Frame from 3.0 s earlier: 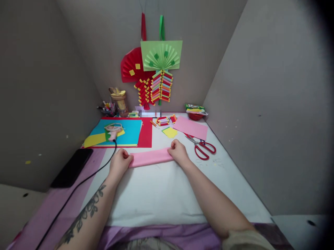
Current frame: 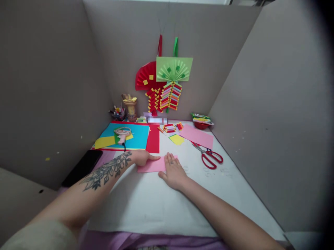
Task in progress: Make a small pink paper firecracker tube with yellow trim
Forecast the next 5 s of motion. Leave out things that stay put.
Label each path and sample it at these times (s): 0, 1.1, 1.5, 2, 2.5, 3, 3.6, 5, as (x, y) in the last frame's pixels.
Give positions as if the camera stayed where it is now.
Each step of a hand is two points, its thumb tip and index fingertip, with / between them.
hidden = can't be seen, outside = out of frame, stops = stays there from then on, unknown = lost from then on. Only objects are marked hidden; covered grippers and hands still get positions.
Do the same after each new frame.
pink paper strip: (157, 165) (161, 163) (163, 162) (162, 163) (163, 164) (163, 163) (162, 163) (155, 163)
right hand: (159, 173)/(166, 156) (125, 210)/(132, 173) (146, 169)/(141, 163) (138, 181)/(144, 160) (170, 166)/(172, 154) stops

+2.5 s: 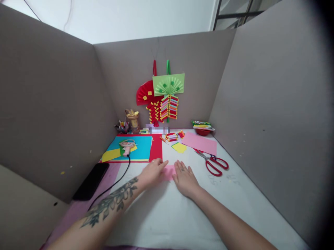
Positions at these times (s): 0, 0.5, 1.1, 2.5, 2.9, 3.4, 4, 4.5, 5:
pink paper strip: (167, 173) (167, 173) (166, 173) (160, 173) (164, 176) stops
left hand: (163, 173)/(168, 163) (161, 179)/(161, 168) (160, 178)/(161, 169) (149, 168)/(147, 156) (159, 181)/(161, 177) (158, 180)/(160, 177) (156, 179)/(158, 177) (149, 174)/(151, 172) (146, 173)/(144, 164)

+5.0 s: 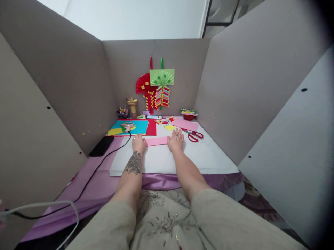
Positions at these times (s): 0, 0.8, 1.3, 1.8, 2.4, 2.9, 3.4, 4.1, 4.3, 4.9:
left hand: (144, 139)/(142, 134) (145, 135)/(135, 126) (149, 138)/(146, 129) (151, 143)/(150, 138) (156, 139)/(157, 136) (155, 144)/(156, 138) (153, 153)/(155, 143) (144, 155)/(141, 148) (145, 152)/(142, 144) (149, 146)/(149, 139)
right hand: (169, 137)/(174, 131) (167, 136)/(176, 127) (160, 138)/(161, 128) (158, 141)/(159, 136) (162, 135)/(162, 127) (156, 140)/(154, 134) (155, 149)/(152, 143) (173, 147)/(172, 143) (174, 144)/(173, 140) (167, 142)/(168, 135)

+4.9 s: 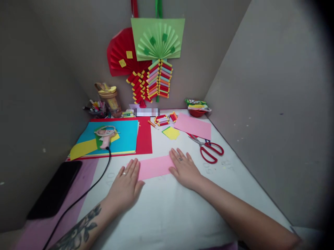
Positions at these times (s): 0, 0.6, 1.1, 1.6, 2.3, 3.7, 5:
pink paper strip: (155, 167) (154, 168) (159, 142) (157, 149) (146, 148) (148, 165) (148, 165)
red-handled scissors: (206, 148) (206, 148) (206, 148) (206, 148) (205, 148) (186, 153) (181, 161)
left hand: (142, 180)/(141, 164) (145, 173)/(143, 165) (136, 153)/(136, 149) (137, 154)/(138, 154) (130, 149)/(126, 150) (150, 173)/(150, 162) (153, 168)/(155, 157)
right hand: (171, 168)/(170, 153) (174, 161)/(173, 160) (186, 145)/(188, 146) (180, 148)/(182, 149) (213, 151)/(215, 149) (190, 158)/(190, 159) (190, 166)/(183, 167)

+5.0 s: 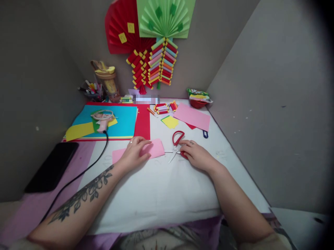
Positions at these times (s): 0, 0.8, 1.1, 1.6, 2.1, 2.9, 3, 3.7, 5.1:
red-handled scissors: (177, 149) (172, 149) (171, 146) (172, 144) (174, 146) (174, 149) (174, 149) (172, 150) (168, 155)
left hand: (150, 153)/(152, 143) (157, 159)/(162, 147) (158, 155)/(160, 143) (158, 155)/(162, 143) (157, 151)/(163, 143) (157, 151)/(163, 143) (157, 151)/(163, 143) (154, 147)/(161, 145) (151, 148)/(159, 143)
right hand: (185, 152)/(178, 153) (182, 152)/(174, 153) (182, 148)/(173, 149) (180, 148)/(173, 148) (182, 150)/(175, 150) (184, 155)/(175, 153) (184, 155)/(174, 154) (182, 159)/(173, 156) (176, 162)/(166, 160)

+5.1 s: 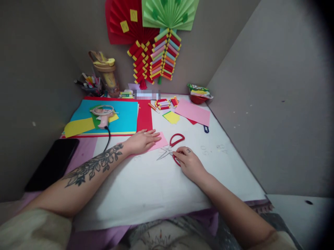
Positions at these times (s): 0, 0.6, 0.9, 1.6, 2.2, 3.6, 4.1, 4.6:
red-handled scissors: (172, 149) (171, 152) (170, 152) (168, 154) (167, 154) (157, 154) (154, 155) (154, 156)
left hand: (155, 143)/(162, 138) (155, 143)/(162, 139) (155, 143)/(162, 139) (150, 145)/(157, 142) (147, 145)/(157, 141) (147, 145)/(157, 140) (146, 144)/(156, 138) (146, 144)/(155, 136)
right hand: (180, 157)/(170, 154) (179, 159)/(169, 157) (177, 160)/(168, 158) (176, 162)/(168, 160) (175, 162)/(164, 159) (167, 161)/(157, 160) (163, 162)/(153, 162) (165, 163)/(154, 163)

